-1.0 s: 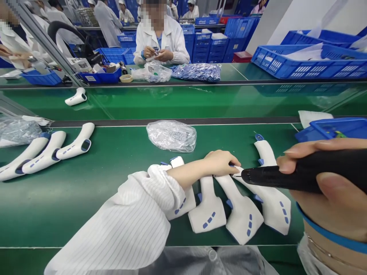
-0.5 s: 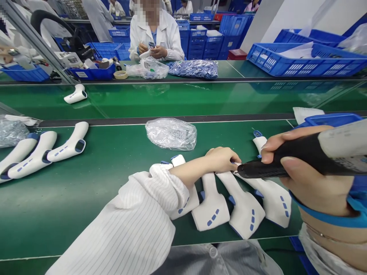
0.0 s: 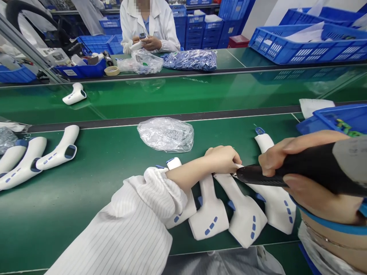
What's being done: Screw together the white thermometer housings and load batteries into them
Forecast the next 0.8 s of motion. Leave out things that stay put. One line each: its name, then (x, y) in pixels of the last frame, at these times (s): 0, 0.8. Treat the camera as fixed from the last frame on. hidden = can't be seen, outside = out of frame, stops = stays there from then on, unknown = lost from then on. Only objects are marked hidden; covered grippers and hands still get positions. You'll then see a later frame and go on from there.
black electric screwdriver: (307, 167) (316, 168)

